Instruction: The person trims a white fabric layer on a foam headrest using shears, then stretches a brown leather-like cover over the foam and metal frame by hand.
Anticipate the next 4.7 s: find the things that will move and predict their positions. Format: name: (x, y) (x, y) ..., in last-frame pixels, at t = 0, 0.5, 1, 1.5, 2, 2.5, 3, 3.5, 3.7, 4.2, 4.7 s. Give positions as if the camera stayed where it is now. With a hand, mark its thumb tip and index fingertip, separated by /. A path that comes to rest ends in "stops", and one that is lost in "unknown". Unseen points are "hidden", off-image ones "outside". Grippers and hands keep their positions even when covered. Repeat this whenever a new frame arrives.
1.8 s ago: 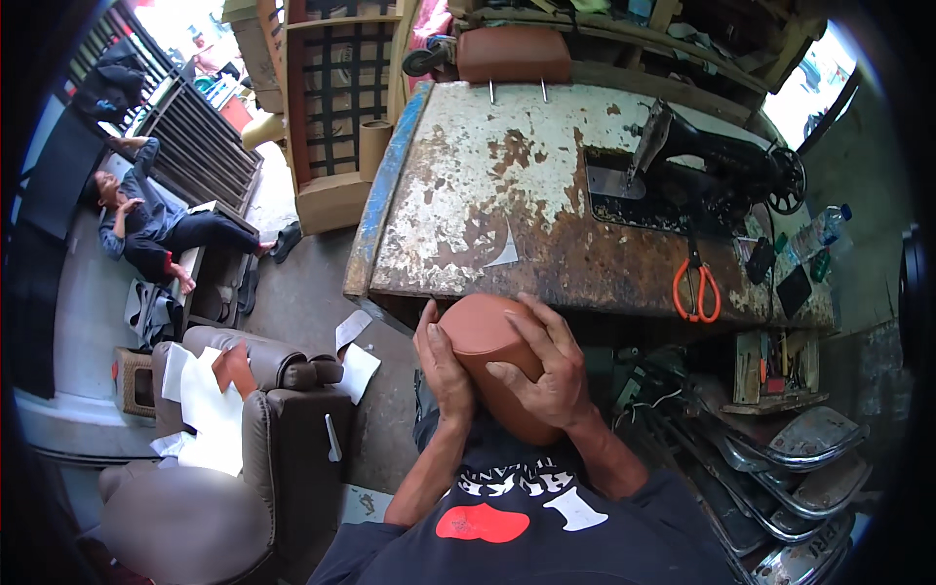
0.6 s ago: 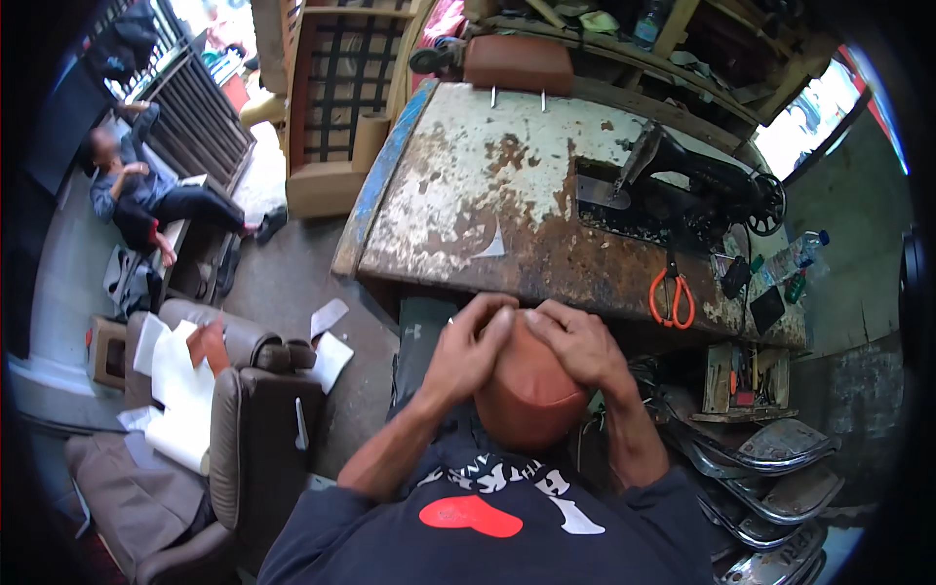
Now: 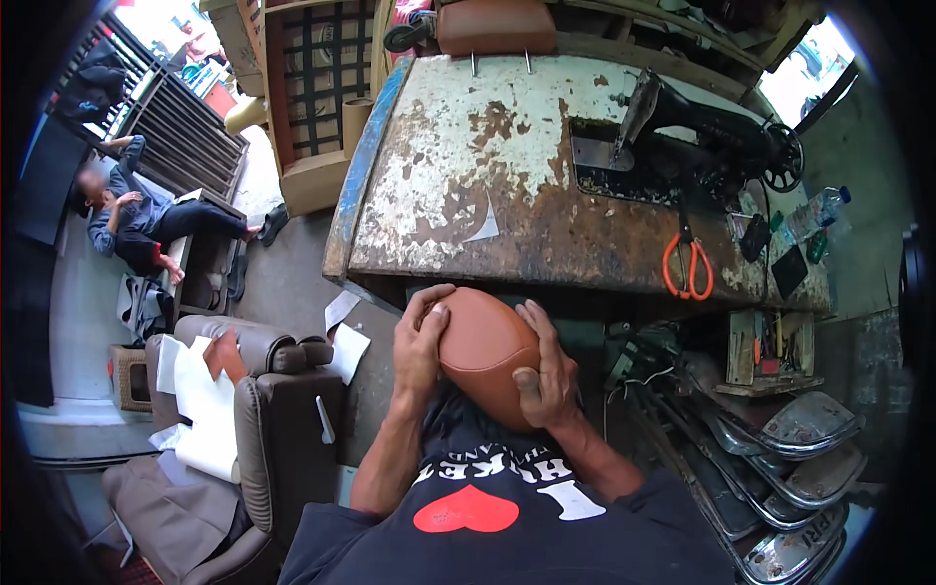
brown leather-covered headrest: (490, 355) (482, 365) (485, 369) (484, 381) (489, 374) (490, 375) (498, 357) (477, 359) (497, 354) (491, 356) (492, 362)
left hand: (445, 302)/(453, 286) (384, 359)/(402, 343) (450, 344)/(445, 324) (466, 349)/(460, 346) (464, 366)/(453, 340) (441, 371)/(433, 337) (438, 335)/(443, 322) (449, 341)/(448, 322) (437, 349)/(436, 328) (426, 341)/(427, 330) (406, 354)/(414, 328)
right hand: (516, 372)/(536, 302) (603, 294)/(553, 290) (508, 338)/(517, 316) (481, 351)/(494, 344) (488, 372)/(508, 322) (519, 380)/(536, 327) (547, 317)/(546, 308) (479, 351)/(488, 305) (537, 318)/(547, 301) (557, 341)/(547, 308) (549, 388)/(566, 335)

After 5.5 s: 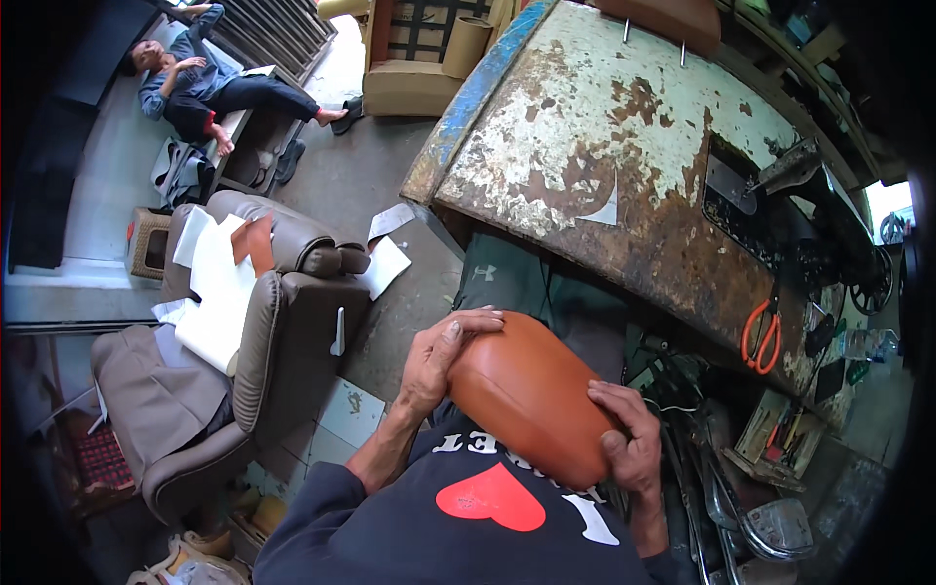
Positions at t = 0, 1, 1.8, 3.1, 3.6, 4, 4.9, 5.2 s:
brown leather-covered headrest: (529, 398) (535, 386) (559, 348) (565, 318) (562, 311) stops
orange-handled shears: (765, 322) (765, 322) (765, 322) (765, 322) (761, 322) (634, 420) (605, 410) (596, 402)
left hand: (453, 321)/(495, 324) (533, 303)/(523, 295) (531, 358)/(519, 333) (597, 333)/(596, 311) (597, 320)/(595, 308) (601, 321)/(600, 305) (596, 319)/(599, 307) (586, 331)/(596, 321)
right hand: (595, 430)/(596, 391) (572, 338)/(572, 334) (585, 371)/(594, 350) (622, 336)/(638, 326) (763, 327)/(776, 319) (632, 426)/(630, 394) (587, 413)/(588, 394) (576, 405)/(582, 386)

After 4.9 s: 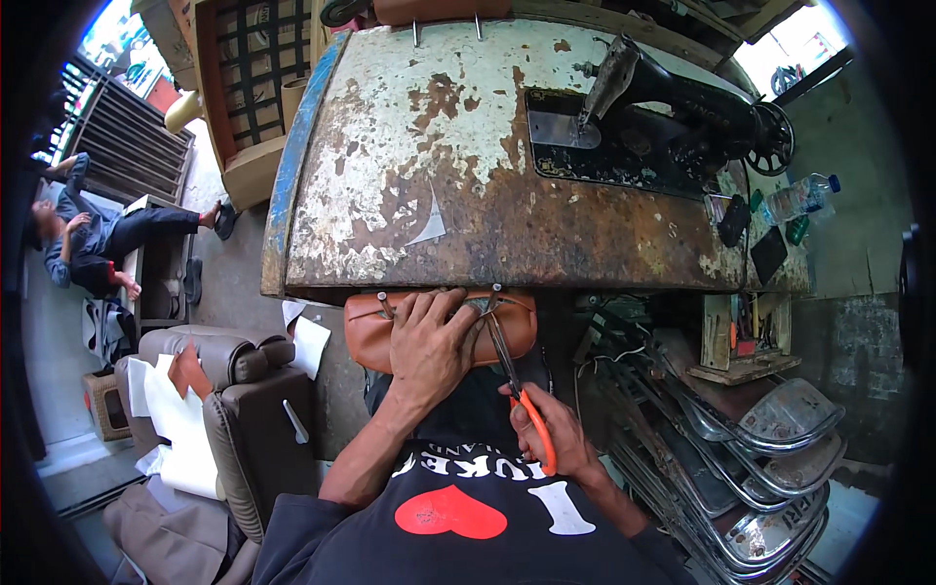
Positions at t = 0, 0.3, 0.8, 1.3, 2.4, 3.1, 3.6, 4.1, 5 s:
brown leather-covered headrest: (440, 331) (438, 326) (438, 322) (440, 323) (440, 322) (434, 323) (436, 328) (436, 330) (425, 342)
orange-handled shears: (524, 402) (513, 398) (506, 390) (506, 383) (437, 403) (434, 395) (430, 393) (642, 255) (645, 250)
left hand: (476, 324)/(473, 312) (471, 339)/(475, 326) (476, 336)/(484, 320) (451, 338)/(453, 323) (395, 329)/(389, 317) (397, 335)/(394, 323) (394, 340)/(389, 328) (397, 331)/(383, 315) (390, 329)/(376, 327)
right hand: (505, 413)/(505, 393) (494, 409)/(497, 387) (485, 398)/(490, 375) (482, 383)/(491, 371) (425, 400)/(434, 400) (412, 397)/(426, 383) (411, 390)/(423, 383) (644, 261)/(665, 236) (450, 357)/(454, 339)

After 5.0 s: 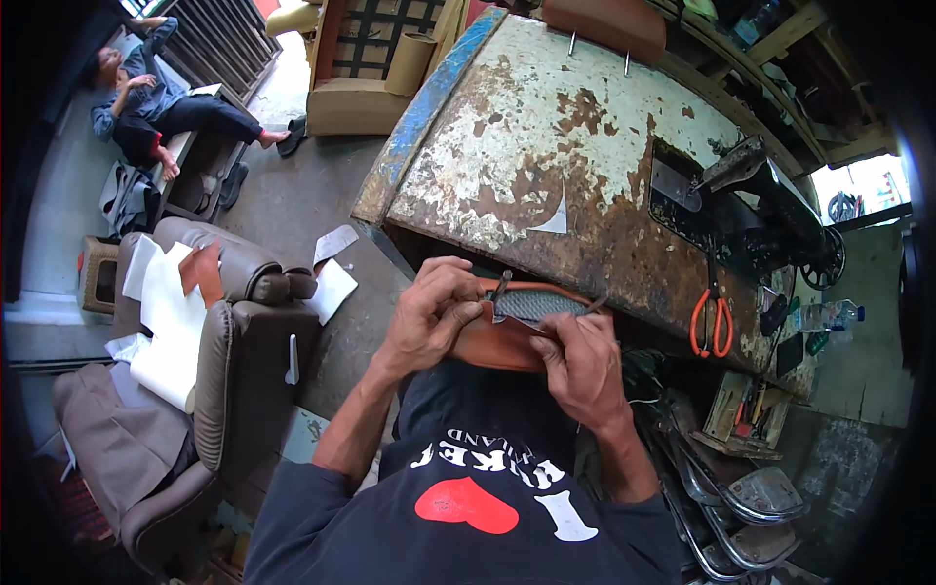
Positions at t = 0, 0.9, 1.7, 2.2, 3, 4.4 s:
brown leather-covered headrest: (515, 325) (492, 328) (484, 364) (499, 366) (503, 366) (447, 338)
left hand: (482, 301)/(470, 293) (491, 317)/(485, 306) (440, 252)/(495, 268) (453, 248)/(520, 283) (511, 343)/(517, 269) (482, 391)/(479, 346)
right hand: (532, 346)/(545, 331) (508, 372)/(531, 369) (506, 390)/(484, 349) (525, 422)/(501, 382) (523, 358)/(523, 327) (513, 358)/(512, 325)

